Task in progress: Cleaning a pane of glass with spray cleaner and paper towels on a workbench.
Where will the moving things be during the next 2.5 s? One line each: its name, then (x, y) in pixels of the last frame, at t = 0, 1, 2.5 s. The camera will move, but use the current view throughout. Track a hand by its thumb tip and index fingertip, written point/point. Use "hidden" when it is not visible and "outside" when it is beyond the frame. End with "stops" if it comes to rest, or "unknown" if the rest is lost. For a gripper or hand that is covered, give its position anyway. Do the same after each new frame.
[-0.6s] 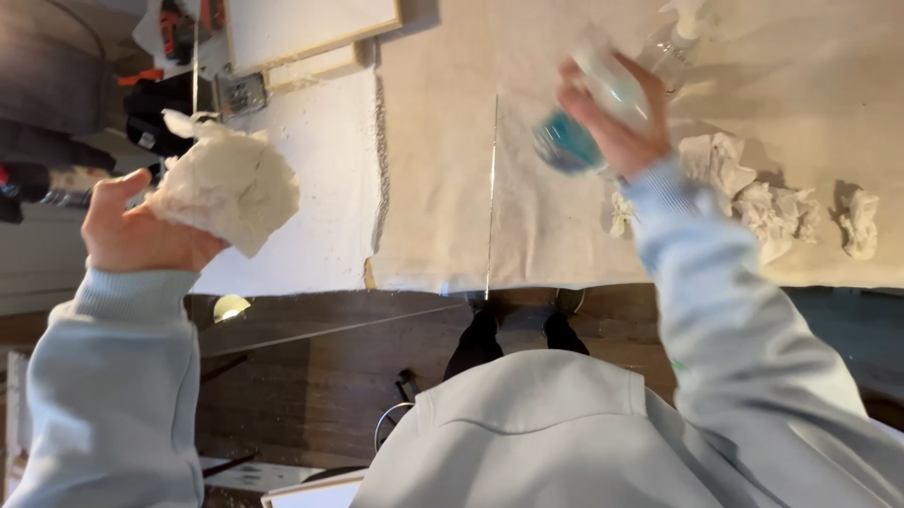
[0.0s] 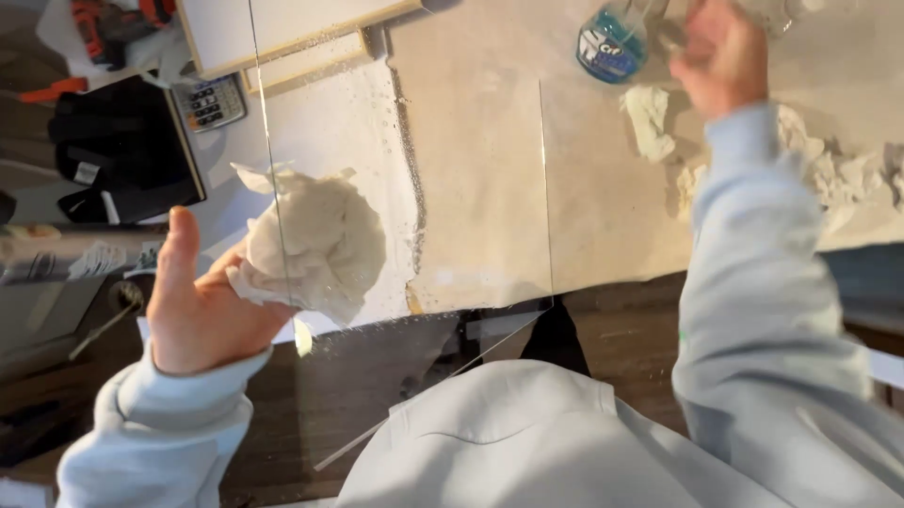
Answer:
clear glass pane: (410, 226) (400, 222) (391, 216)
large crumpled paper towel wad: (314, 247) (287, 257) (307, 256)
small crumpled paper towel: (647, 121) (547, 75) (535, 111)
left hand: (181, 222)/(314, 206) (153, 252)/(285, 233) (175, 254)/(302, 215)
right hand: (677, 58)/(687, 23) (553, 100)/(554, 77) (535, 125)/(540, 101)

